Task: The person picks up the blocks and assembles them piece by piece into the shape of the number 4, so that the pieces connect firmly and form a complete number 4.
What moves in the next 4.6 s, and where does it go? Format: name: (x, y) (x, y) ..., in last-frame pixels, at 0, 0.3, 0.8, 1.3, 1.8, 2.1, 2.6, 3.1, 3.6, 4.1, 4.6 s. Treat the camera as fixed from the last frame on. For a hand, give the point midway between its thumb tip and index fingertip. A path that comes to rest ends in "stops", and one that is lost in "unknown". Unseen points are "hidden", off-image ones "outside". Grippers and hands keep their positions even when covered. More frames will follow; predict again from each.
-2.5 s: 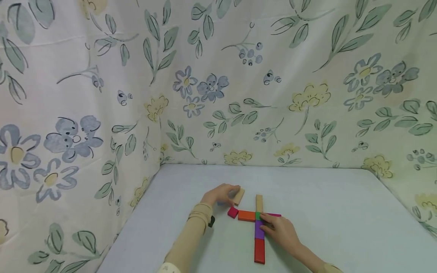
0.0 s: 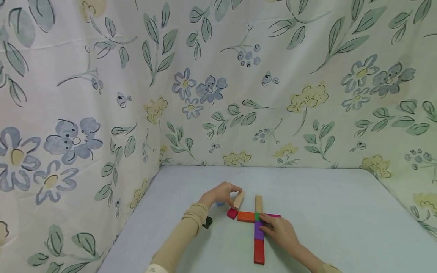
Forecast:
left hand: (238, 201) (238, 202) (238, 204) (238, 204) (239, 205) (239, 204) (239, 204) (236, 200) (223, 195) (218, 199) (218, 203)

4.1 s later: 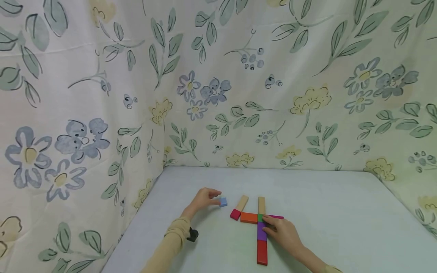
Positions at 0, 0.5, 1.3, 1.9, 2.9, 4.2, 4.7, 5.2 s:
small light blue square block: (223, 202) (223, 202) (223, 201) (224, 193) (234, 177) (245, 186) (246, 190) (246, 192)
left hand: (221, 200) (222, 203) (222, 204) (223, 195) (233, 178) (245, 186) (245, 191) (245, 192)

